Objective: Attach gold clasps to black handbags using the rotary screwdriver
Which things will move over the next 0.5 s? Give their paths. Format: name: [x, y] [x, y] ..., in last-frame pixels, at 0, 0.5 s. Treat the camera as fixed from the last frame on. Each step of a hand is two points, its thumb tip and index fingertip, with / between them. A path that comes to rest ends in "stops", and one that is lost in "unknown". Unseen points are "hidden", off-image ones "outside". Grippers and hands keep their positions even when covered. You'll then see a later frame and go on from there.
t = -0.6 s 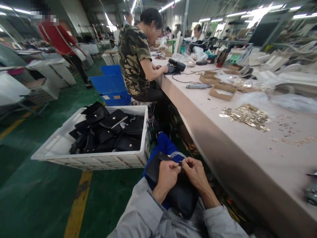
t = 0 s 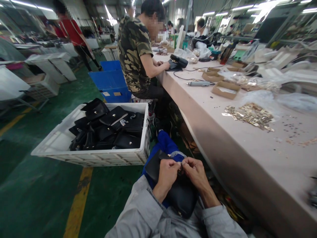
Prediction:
left hand: [180, 163]/[181, 171] [180, 171]/[185, 170]

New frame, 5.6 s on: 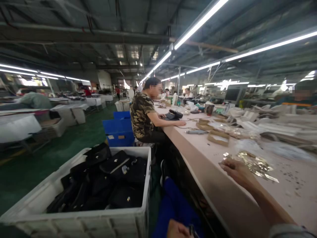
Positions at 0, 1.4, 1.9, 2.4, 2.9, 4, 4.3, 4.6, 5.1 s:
gold clasp: hidden [191, 229] [193, 232] [196, 237] [198, 237] stops
left hand: [189, 213]/[188, 213] outside outside outside/[191, 233] outside/[194, 237] outside outside outside outside
right hand: [219, 165]/[222, 169] [192, 224]/[194, 229] [191, 225]/[195, 230] [198, 235]/[194, 231] [201, 235]/[197, 235] [204, 230]/[198, 232] [202, 233]/[198, 234] [200, 230]/[197, 233] [200, 231]/[197, 232]

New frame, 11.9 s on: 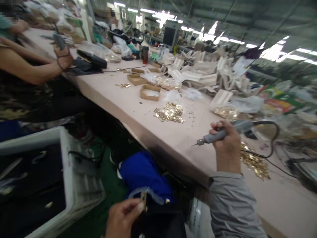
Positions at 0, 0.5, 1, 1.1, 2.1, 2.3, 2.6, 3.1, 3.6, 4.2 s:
gold clasp: hidden [153, 200] [154, 200] [154, 200] [154, 204] [155, 205] [154, 206] [154, 208] [154, 209] [156, 212]
gray rotary screwdriver: [225, 132] [198, 178] [191, 178] [190, 179] [189, 180] [189, 180] [189, 181] [189, 182] [187, 182] [186, 191]
right hand: [224, 122]/[225, 125] [192, 167]/[195, 168] [185, 171]/[186, 171] [185, 171]/[186, 171] [182, 171]/[185, 171] [183, 172]/[184, 173] [183, 173]/[183, 175] [183, 175]/[183, 177] [180, 176]/[180, 176] [165, 192]/[168, 189]

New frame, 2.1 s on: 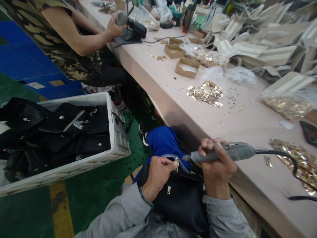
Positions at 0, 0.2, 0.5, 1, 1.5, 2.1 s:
right hand: [217, 144]/[218, 145] [217, 145]/[217, 147] [217, 146]/[217, 148] [217, 147]/[216, 149] [214, 147]/[214, 147] [199, 153]/[202, 152]

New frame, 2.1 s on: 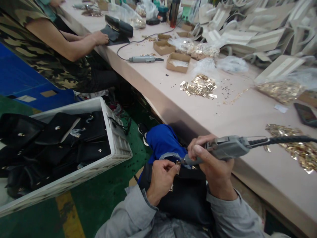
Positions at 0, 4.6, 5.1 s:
gray rotary screwdriver: [218, 150] [256, 114] [257, 114]
right hand: [195, 148]/[198, 146] [259, 105]/[261, 107] [261, 105]/[264, 108]

